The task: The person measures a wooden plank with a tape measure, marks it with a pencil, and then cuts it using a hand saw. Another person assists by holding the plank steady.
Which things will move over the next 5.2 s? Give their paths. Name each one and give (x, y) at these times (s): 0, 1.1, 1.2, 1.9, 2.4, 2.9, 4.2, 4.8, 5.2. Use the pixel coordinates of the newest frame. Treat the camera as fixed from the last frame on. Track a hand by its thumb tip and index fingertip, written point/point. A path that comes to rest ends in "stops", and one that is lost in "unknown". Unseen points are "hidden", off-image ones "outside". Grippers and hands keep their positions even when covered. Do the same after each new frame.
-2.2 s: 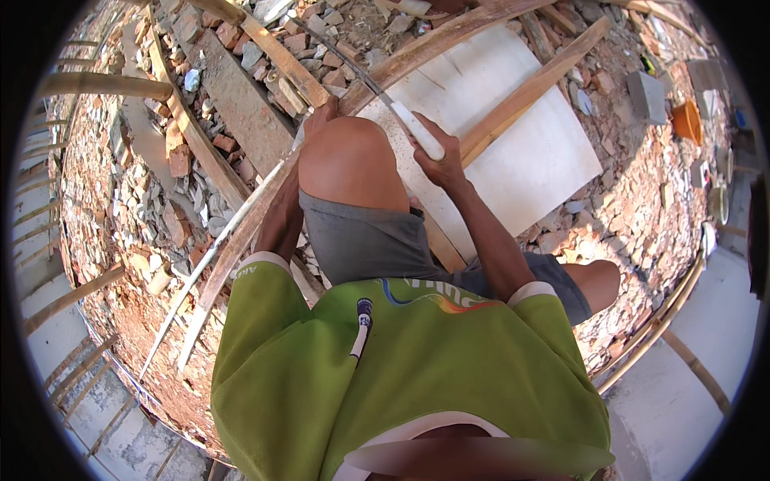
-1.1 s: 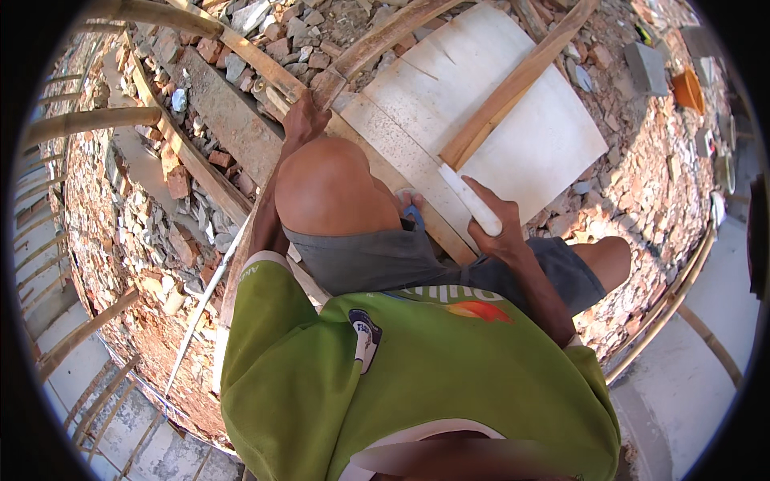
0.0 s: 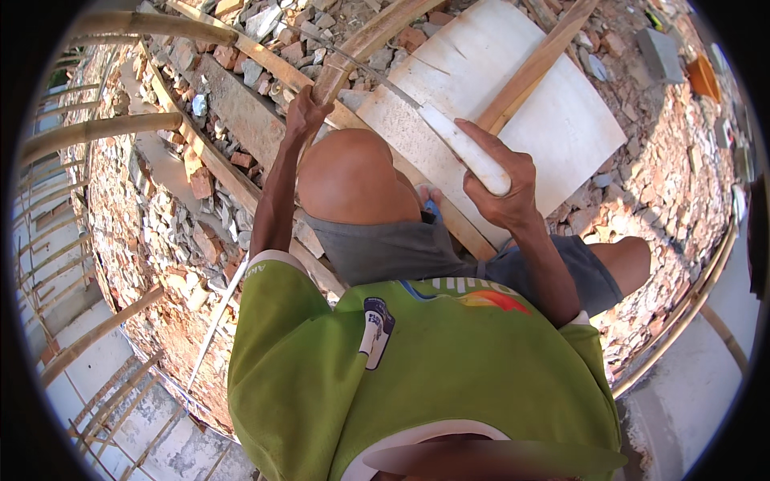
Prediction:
hand saw with blue blade: (407, 100) (340, 64) (343, 63) (442, 124) (361, 70) (465, 142) (563, 150) stops
long pale wooden plank: (411, 7) outside outside outside outside outside outside (552, 53) (649, 81)
long rough-edged wooden plank: (325, 87) (252, 264) (251, 261) (252, 264) (255, 265) (294, 149) (268, 181) stops
left hand: (333, 104)/(317, 94) (346, 98)/(322, 95) (345, 97)/(322, 93) (336, 100)/(319, 91) (341, 95)/(321, 89) (323, 98)/(313, 96) (431, 106)/(415, 83) (478, 132)/(482, 136) (512, 75)/(507, 35)
right hand: (471, 172)/(460, 121) (378, 98)/(364, 63) (380, 100)/(367, 66) (500, 183)/(485, 141) (406, 112)/(391, 78) (534, 222)/(518, 171) (496, 174)/(514, 152) (543, 103)/(552, 99) (699, 230)/(710, 209)

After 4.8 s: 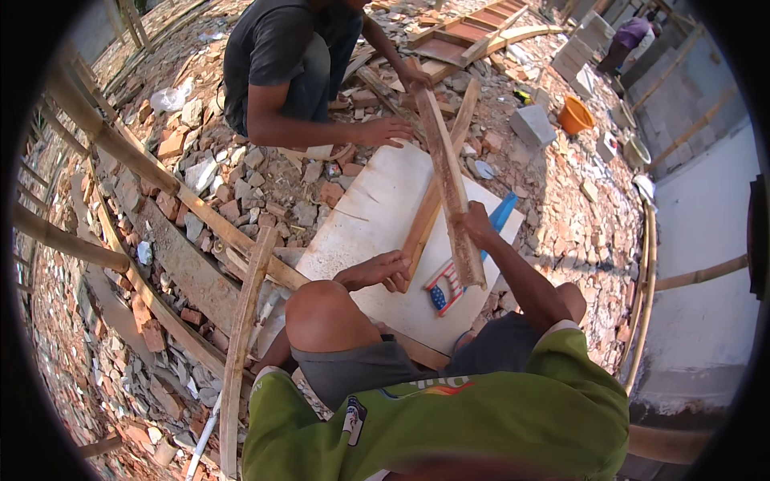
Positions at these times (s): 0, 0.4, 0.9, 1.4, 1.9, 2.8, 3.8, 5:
long pale wooden plank: (448, 174) (528, 157) (605, 189) (559, 132) (416, 145) (429, 108) (419, 121) (402, 148)
left hand: (405, 260)/(408, 263) (420, 204)/(410, 171) (479, 170)/(478, 133) (469, 187)/(456, 167) (375, 209)/(358, 209) (394, 167)/(377, 165) (387, 179)/(372, 166) (239, 333)/(224, 323)
right hand: (450, 219)/(456, 211) (606, 238)/(608, 217) (727, 252)/(724, 219) (693, 102)/(705, 82) (383, 321)/(387, 297) (416, 341)/(421, 325) (431, 313)/(434, 309) (405, 273)/(414, 272)

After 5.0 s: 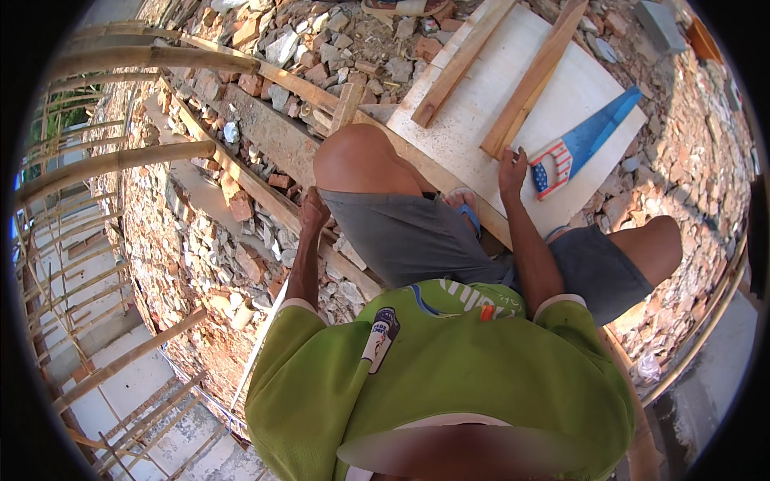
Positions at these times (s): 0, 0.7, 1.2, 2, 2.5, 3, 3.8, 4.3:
long rough-edged wooden plank: (320, 216) (300, 198) (291, 253) (264, 296) (256, 190) (383, 127) (470, 98) (475, 56)
left hand: (321, 203)/(306, 194) (314, 185)/(304, 176) (322, 165)/(304, 163) (261, 164)/(248, 166) (288, 199)/(278, 183) (367, 149)/(390, 161) (387, 212)/(395, 200) (432, 96)/(423, 103)
right hand: (502, 145)/(513, 145) (485, 134)/(497, 115) (504, 148)/(506, 131) (508, 137)/(509, 123) (495, 140)/(497, 125) (435, 81)/(416, 84) (535, 0)/(536, 5) (496, 101)/(488, 106)

